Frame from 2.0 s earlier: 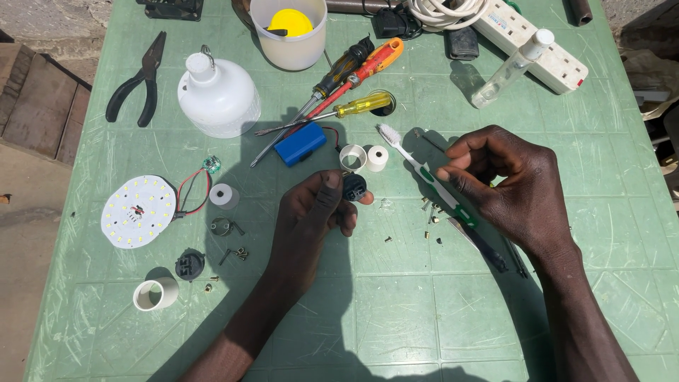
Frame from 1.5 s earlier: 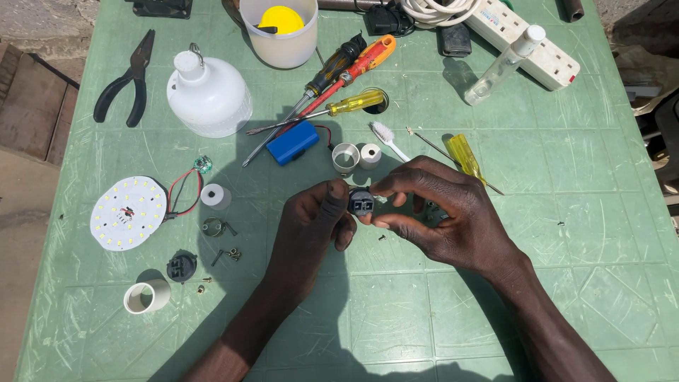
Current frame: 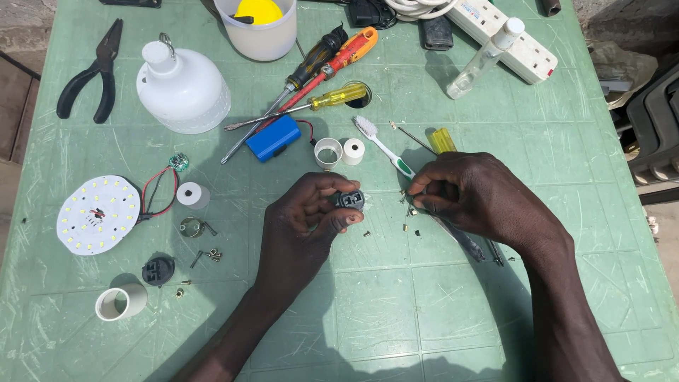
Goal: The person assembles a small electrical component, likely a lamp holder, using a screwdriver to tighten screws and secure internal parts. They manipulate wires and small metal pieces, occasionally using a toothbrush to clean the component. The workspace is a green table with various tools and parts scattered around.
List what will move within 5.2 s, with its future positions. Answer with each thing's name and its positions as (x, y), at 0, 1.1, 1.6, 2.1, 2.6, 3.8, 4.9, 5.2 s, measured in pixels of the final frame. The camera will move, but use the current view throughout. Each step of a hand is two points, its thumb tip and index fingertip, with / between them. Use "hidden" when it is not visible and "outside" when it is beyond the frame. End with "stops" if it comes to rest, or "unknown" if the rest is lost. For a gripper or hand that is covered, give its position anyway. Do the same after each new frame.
small brass terminal: (407, 197) hidden hidden hidden hidden (361, 201) (363, 205) (365, 207)
left hand: (356, 209)/(350, 190) (360, 223)/(354, 200) (358, 224)/(354, 204) (352, 225)/(358, 203) (343, 224)/(360, 203) (336, 208)/(352, 193) (340, 218)/(359, 205) (336, 216)/(355, 195)
right hand: (415, 205)/(410, 201) (363, 223)/(357, 211) (363, 222)/(359, 208) (370, 219)/(360, 217) (368, 221)/(363, 208) (371, 212)/(368, 209) (366, 220)/(367, 205) (369, 221)/(369, 208)

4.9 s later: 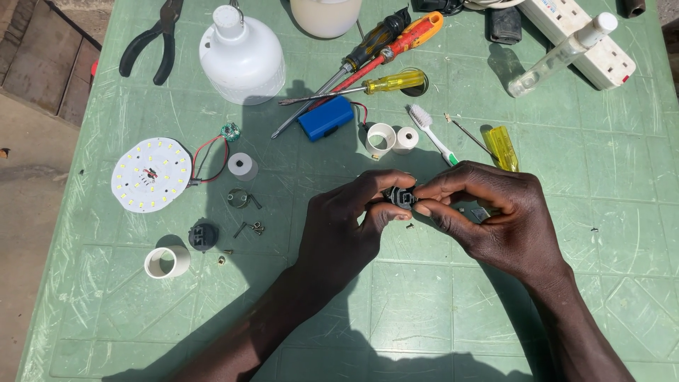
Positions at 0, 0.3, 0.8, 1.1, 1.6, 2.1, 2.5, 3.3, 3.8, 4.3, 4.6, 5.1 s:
black round lamp holder core: (401, 197) (401, 199) (400, 200) (404, 202) (408, 198) (380, 167) (365, 157) (402, 193) (403, 193) stops
small brass terminal: (414, 195) (414, 198) (415, 197) (416, 197) (417, 197) (385, 161) (394, 172) (411, 193) (411, 194) (412, 191) (414, 192) (417, 192)
left hand: (385, 205)/(408, 195) (381, 203)/(406, 184) (379, 204)/(406, 185) (384, 211)/(409, 190) (393, 203)/(410, 185) (386, 179)/(376, 154) (372, 171)/(355, 143) (396, 206)/(406, 175) (380, 211)/(407, 183) (386, 209)/(407, 180) (386, 202)/(408, 177) (387, 211)/(410, 181)
right hand: (415, 210)/(418, 195) (417, 212)/(419, 199) (416, 211)/(417, 203) (423, 216)/(417, 199) (438, 187)/(428, 181) (575, 113)/(577, 120) (512, 178)/(508, 176) (492, 176)/(475, 169) (477, 180)/(469, 175) (474, 179)/(461, 166) (478, 170)/(465, 167) (473, 178)/(467, 167)

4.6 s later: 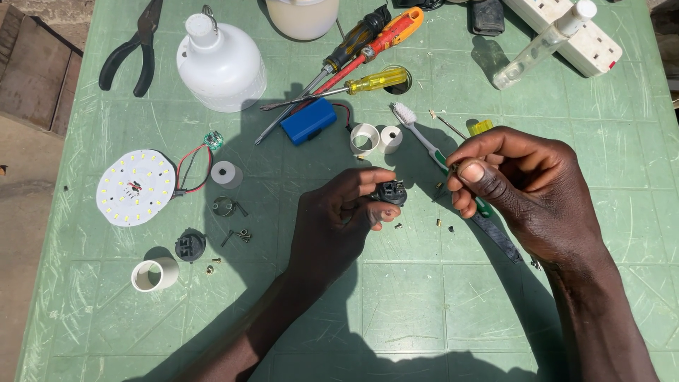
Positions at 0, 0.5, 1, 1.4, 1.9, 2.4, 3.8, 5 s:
black round lamp holder core: (392, 193) (394, 197) (394, 205) (394, 205) (390, 207) (390, 207) (401, 208) (388, 193)
small brass terminal: (400, 192) (403, 193) (405, 207) (403, 205) hidden hidden (407, 215) hidden
small brass terminal: (453, 168) (452, 170) (449, 177) (436, 190) hidden hidden (394, 213) hidden
left hand: (372, 205)/(393, 178) (374, 213)/(395, 182) (390, 218)/(393, 198) (404, 221)/(386, 200) (404, 222)/(390, 198) (396, 218)/(391, 195) (384, 217)/(397, 204) (385, 204)/(395, 179)
right hand: (461, 169)/(449, 165) (455, 177)/(449, 166) (450, 186)/(446, 175) (440, 195)/(434, 184) (416, 219)/(399, 205) (417, 216)/(398, 208) (418, 188)/(414, 183) (493, 138)/(488, 134)

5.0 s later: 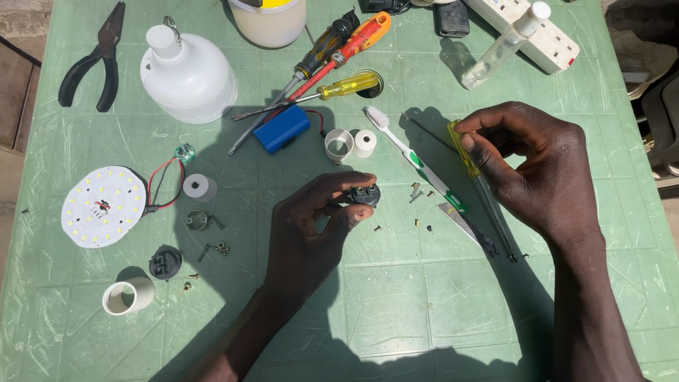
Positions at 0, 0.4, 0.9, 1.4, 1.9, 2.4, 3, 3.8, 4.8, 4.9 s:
black round lamp holder core: (364, 195) (358, 189) (345, 184) (350, 184) (355, 188) (354, 190) (355, 188) (347, 184) (361, 196) (361, 196)
left hand: (362, 207)/(370, 182) (358, 197)/(360, 174) (342, 190)/(349, 171) (351, 198)/(349, 172) (356, 195)/(358, 179) (354, 193)/(350, 167) (343, 182)/(351, 166) (332, 174)/(343, 165) (354, 181)/(361, 195) (353, 180)/(362, 195)
right hand: (462, 136)/(458, 132) (459, 149)/(453, 147) (469, 146)/(461, 142) (467, 150)/(457, 147) (462, 153)/(455, 149) (460, 158)/(453, 154) (427, 210)/(425, 206) (406, 209)/(409, 194) (368, 214)/(369, 202) (367, 217)/(369, 203)

